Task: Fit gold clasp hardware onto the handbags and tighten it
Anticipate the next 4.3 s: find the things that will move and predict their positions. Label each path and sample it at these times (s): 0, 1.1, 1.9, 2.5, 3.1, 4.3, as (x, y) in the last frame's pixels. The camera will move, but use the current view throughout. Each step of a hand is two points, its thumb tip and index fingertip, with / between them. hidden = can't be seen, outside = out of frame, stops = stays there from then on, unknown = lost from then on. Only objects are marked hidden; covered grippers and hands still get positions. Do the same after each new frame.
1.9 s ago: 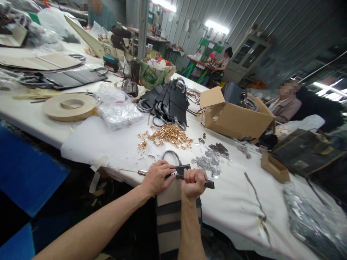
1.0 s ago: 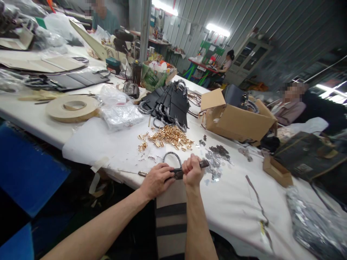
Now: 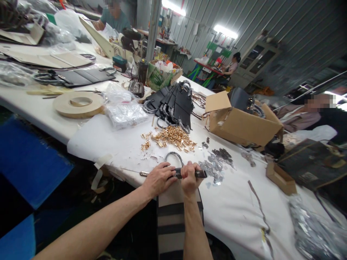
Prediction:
taupe and black striped handbag panel: (176, 207) (174, 207) (174, 207) (175, 210) (172, 214) (171, 211)
black metal hand tool: (192, 174) (186, 177) (193, 179) (199, 182) (182, 189) (180, 170)
left hand: (176, 179)/(177, 177) (175, 182)/(179, 176) (176, 184)/(177, 175) (176, 187)/(177, 173) (164, 188)/(168, 172) (165, 190)/(167, 171)
right hand: (190, 163)/(191, 175) (182, 165)/(181, 177) unknown

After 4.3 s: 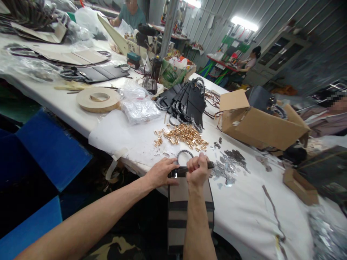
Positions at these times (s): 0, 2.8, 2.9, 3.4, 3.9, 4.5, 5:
taupe and black striped handbag panel: (187, 206) (194, 215) stops
black metal hand tool: (196, 168) hidden hidden hidden hidden (275, 221) (275, 221)
long beige tape strip: (113, 165) (104, 172) (105, 172) (114, 162) (128, 161) (139, 248) (149, 226)
left hand: (178, 186)/(180, 168) (103, 156)/(106, 154) (104, 155)/(108, 154) (115, 153)/(113, 158) (121, 165)/(121, 169) (142, 187)/(141, 188) (170, 199)/(172, 194)
right hand: (202, 154)/(202, 168) (181, 177)/(182, 167) (158, 175)/(157, 166) (132, 166)/(129, 154) (133, 166)/(130, 156) (153, 206)/(150, 183) (164, 221)/(163, 223)

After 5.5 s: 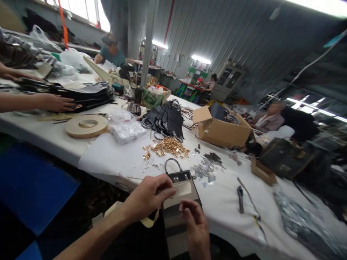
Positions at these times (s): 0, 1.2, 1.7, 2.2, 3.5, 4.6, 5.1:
long beige tape strip: (144, 217) hidden (143, 221) (143, 223) (134, 232) (138, 232) (137, 227)
left hand: (176, 191)/(172, 194) (182, 209)/(179, 217) (176, 206)/(175, 214) (170, 205)/(170, 212) (165, 202)/(171, 188) (163, 198)/(165, 203) (165, 207)/(168, 209)
right hand: (184, 208)/(182, 202) (185, 208)/(184, 209) (195, 176)/(195, 175) (187, 175)/(187, 177) (170, 198)/(166, 199) (186, 188)/(185, 189) (178, 179)/(178, 180)

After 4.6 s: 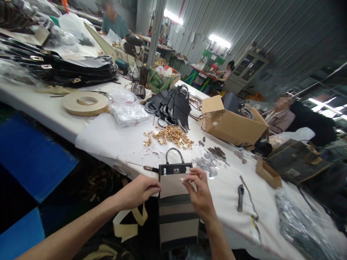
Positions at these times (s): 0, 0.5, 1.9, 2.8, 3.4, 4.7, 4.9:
long beige tape strip: (129, 220) (128, 214) (135, 208) (134, 210) (124, 222) (123, 210) (124, 209)
left hand: (160, 189)/(161, 194) (160, 198)/(164, 200) (157, 178)/(162, 171) (157, 187)/(160, 189) (150, 185)/(149, 189) (152, 188)/(153, 194) (152, 188)/(153, 193)
right hand: (185, 182)/(184, 182) (178, 170)/(177, 171) (179, 164)/(176, 162) (163, 187)/(159, 188) (167, 196)/(164, 198) (165, 169)/(164, 170) (165, 169)/(164, 170)

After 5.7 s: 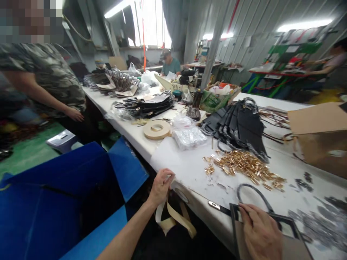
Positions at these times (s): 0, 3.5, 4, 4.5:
black handbag panel with handles: hidden (267, 122) (262, 124) (346, 120)
right hand: (242, 212)/(240, 204) (282, 182)/(267, 182) (264, 148)/(262, 149) outside

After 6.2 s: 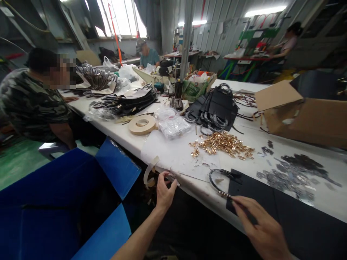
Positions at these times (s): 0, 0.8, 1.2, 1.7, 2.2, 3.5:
short whitish tape strip: (171, 179) (173, 178) (170, 185) (179, 181) (178, 188) (173, 181)
left hand: (174, 180)/(169, 174) (176, 177)/(174, 176) (175, 173)/(177, 177) (178, 181)/(180, 186) (178, 189)/(179, 195) (176, 169)/(167, 159)
right hand: (239, 209)/(235, 201) (188, 183)/(185, 182) (189, 181)/(187, 181) (183, 182)/(181, 175) (181, 188)/(180, 191) (196, 177)/(195, 178)

